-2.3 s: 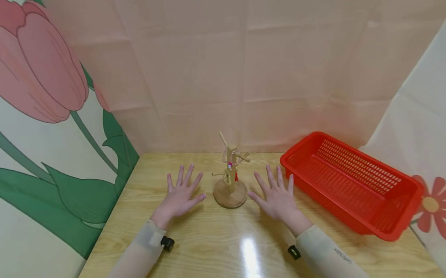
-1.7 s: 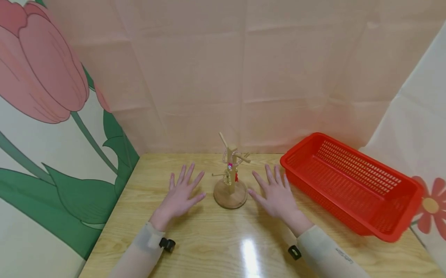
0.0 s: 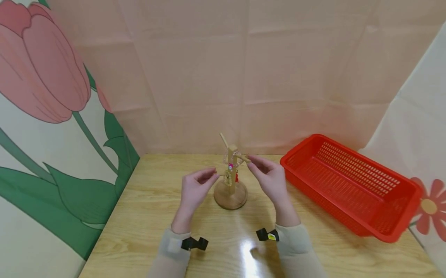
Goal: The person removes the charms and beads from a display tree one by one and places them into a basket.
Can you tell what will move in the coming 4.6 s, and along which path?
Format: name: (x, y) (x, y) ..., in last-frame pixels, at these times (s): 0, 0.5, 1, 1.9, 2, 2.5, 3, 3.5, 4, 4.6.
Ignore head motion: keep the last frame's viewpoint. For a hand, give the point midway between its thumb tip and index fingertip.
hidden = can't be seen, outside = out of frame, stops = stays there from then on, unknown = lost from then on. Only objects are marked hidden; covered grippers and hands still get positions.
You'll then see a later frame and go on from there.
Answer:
right hand: (257, 161) (250, 157) (248, 158) (244, 157) (244, 157) (244, 157) (245, 157) (246, 158) (248, 159) (252, 161)

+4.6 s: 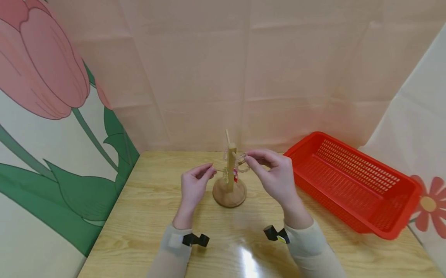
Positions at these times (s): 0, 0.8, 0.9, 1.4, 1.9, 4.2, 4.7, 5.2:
pale bead bracelet with pink charm: (242, 163) (261, 161) (265, 160) (288, 159) (302, 158) (325, 172) stops
right hand: (254, 158) (274, 155) (278, 155) (298, 153) (314, 152) (335, 168) (335, 167) (333, 165)

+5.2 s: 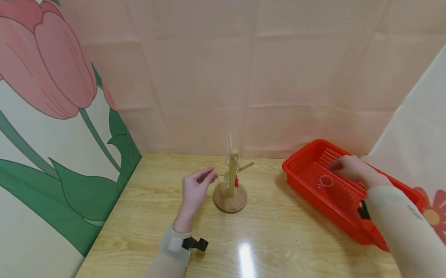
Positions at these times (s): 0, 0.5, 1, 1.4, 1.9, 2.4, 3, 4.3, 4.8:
right hand: (334, 174) (331, 168) (317, 161) (306, 157) (283, 166) (268, 171) (250, 177) (245, 177) (244, 177)

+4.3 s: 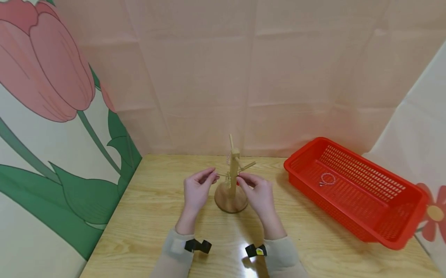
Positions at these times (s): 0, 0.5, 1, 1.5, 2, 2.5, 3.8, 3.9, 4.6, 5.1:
red charm with gold key ring: (238, 177) (238, 176) (238, 176) (239, 176) (239, 176) (240, 176) (244, 174) (244, 174) (249, 173) (251, 172)
right hand: (246, 177) (246, 178) (245, 177) (245, 177) (246, 177) (248, 176) (253, 173) (254, 172) (259, 171) (261, 170)

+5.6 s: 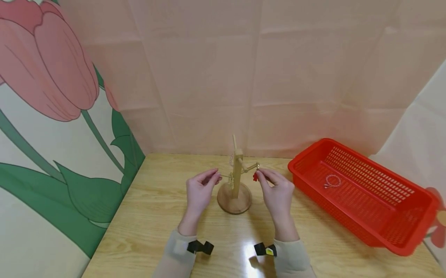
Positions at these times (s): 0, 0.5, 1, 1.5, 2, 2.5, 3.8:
red charm with gold key ring: (256, 173) (257, 172) (259, 172) (261, 172) (279, 170) (309, 170) (349, 169)
right hand: (266, 170) (268, 170) (269, 169) (271, 169) (293, 167) (324, 168) (365, 166)

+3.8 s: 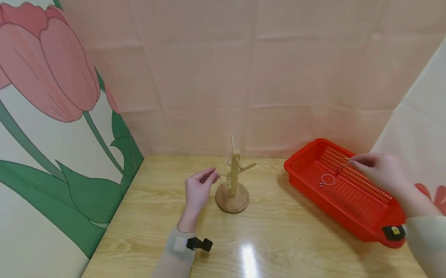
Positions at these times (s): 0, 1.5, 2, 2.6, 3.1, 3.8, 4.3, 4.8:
red charm with gold key ring: (341, 167) (344, 192) (342, 191) stops
right hand: (357, 164) (356, 188) unknown

